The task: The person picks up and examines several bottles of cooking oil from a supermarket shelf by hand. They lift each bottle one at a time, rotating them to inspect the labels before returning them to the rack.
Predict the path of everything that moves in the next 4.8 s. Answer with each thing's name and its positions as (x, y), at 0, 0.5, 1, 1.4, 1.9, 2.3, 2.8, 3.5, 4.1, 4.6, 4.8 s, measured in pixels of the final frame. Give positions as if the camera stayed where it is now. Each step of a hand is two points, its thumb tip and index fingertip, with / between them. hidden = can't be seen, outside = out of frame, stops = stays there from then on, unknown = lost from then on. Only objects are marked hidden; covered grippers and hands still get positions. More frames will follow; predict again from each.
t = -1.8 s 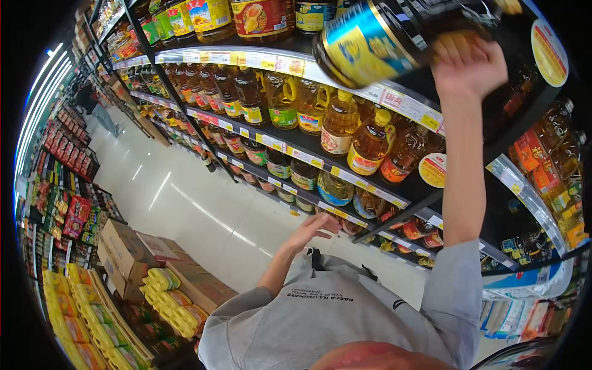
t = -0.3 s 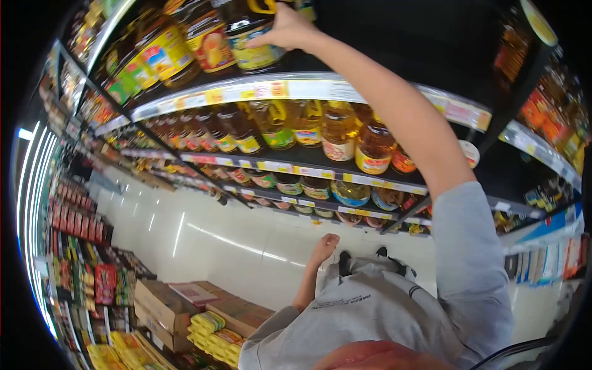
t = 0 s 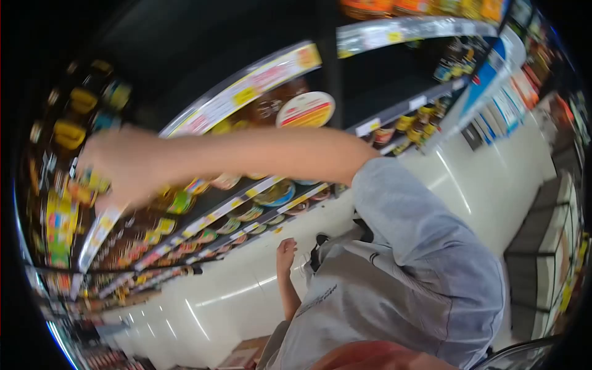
dark oil bottle with blue and gold label: hidden (464, 55) (446, 57) (425, 60) (414, 64) (421, 75) (406, 132) (322, 229) (158, 85) (133, 52) (134, 49)
left hand: (292, 242)/(294, 241) (352, 188)/(351, 190) (420, 130)/(416, 130) (426, 77)/(408, 62) (420, 88)/(406, 69) (430, 86)/(410, 84) (417, 159)/(396, 154) (349, 255)/(324, 229) (288, 265)/(290, 257) (289, 276)/(291, 270) (295, 279)/(297, 274)
right hand: (112, 215)/(95, 175) (455, 79)/(455, 75) (438, 67)/(453, 59) (432, 70)/(437, 64) (424, 80)/(417, 65) (429, 75)/(422, 79) (418, 114)/(415, 118) (316, 223)/(315, 221) outside/(151, 12) (109, 20)/(133, 19) (112, 22)/(131, 27)

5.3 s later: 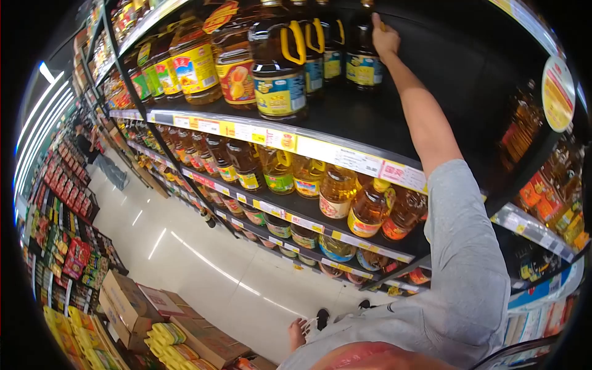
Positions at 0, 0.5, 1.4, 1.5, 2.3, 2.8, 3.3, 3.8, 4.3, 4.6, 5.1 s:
dark oil bottle with blue and gold label: (364, 54) (364, 58) (376, 56) stops
dark oil bottle with blue and gold label: hidden hidden (541, 264) (541, 264) (539, 266) (524, 284) (495, 299) (480, 306) (458, 248) (404, 120) (360, 70)
left hand: (297, 319)/(300, 319) (299, 302)/(298, 301) (401, 315)/(398, 315) (421, 318)/(418, 317) (434, 313)/(431, 308) (494, 283)/(491, 281) (485, 300)/(479, 299) (457, 322)/(455, 304) (404, 315)/(373, 292) (352, 305)/(336, 284) (319, 277)/(310, 263)
right hand: (372, 16)/(375, 28) (411, 51)/(419, 56) (525, 285)/(528, 283) (536, 278)/(541, 276) (541, 270)/(541, 273) (531, 289)/(529, 296) (512, 291)/(511, 297) (505, 299)/(505, 300) (512, 247)/(510, 234) (478, 72)/(492, 100) (377, 32)/(382, 39)

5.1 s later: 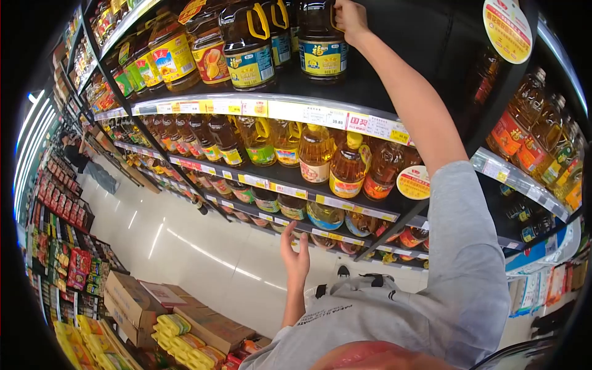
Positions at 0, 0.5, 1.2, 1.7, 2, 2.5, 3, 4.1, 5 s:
dark oil bottle with blue and gold label: (323, 39) (317, 38) (336, 40) stops
dark oil bottle with blue and gold label: (519, 207) (519, 207) (519, 207) (518, 209) (514, 207) (511, 209) (498, 224) (454, 255) (426, 234)
left hand: (304, 235)/(294, 224) (306, 244)/(301, 237) (378, 266)/(379, 261) (446, 268)/(445, 263) (452, 278)/(450, 274) (490, 243)/(487, 239) (497, 238)/(488, 222) (443, 262)/(467, 262) (407, 287)/(387, 231)
right hand: (334, 3)/(339, 10) (328, 1)/(327, 5) (489, 232)/(490, 230) (519, 209)/(529, 208) (512, 203)/(523, 200) (509, 212)/(517, 210) (504, 231)/(499, 223) (481, 245)/(467, 231) (441, 268)/(460, 194)

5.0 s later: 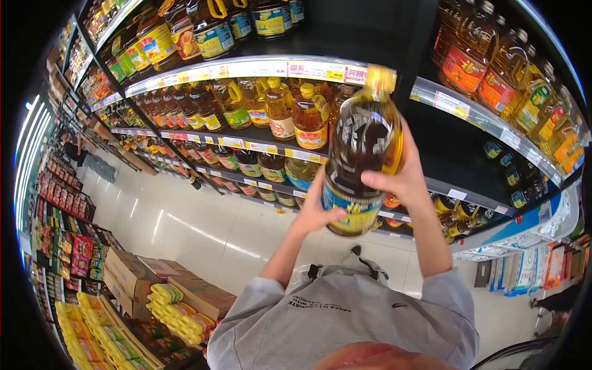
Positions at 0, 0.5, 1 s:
dark oil bottle with blue and gold label: (363, 157) (270, 12) (264, 13)
left hand: (347, 214)/(329, 160) (300, 41)/(253, 13) (276, 26)/(245, 14)
right hand: (363, 177)/(384, 109) (261, 24)/outside (252, 0)/outside

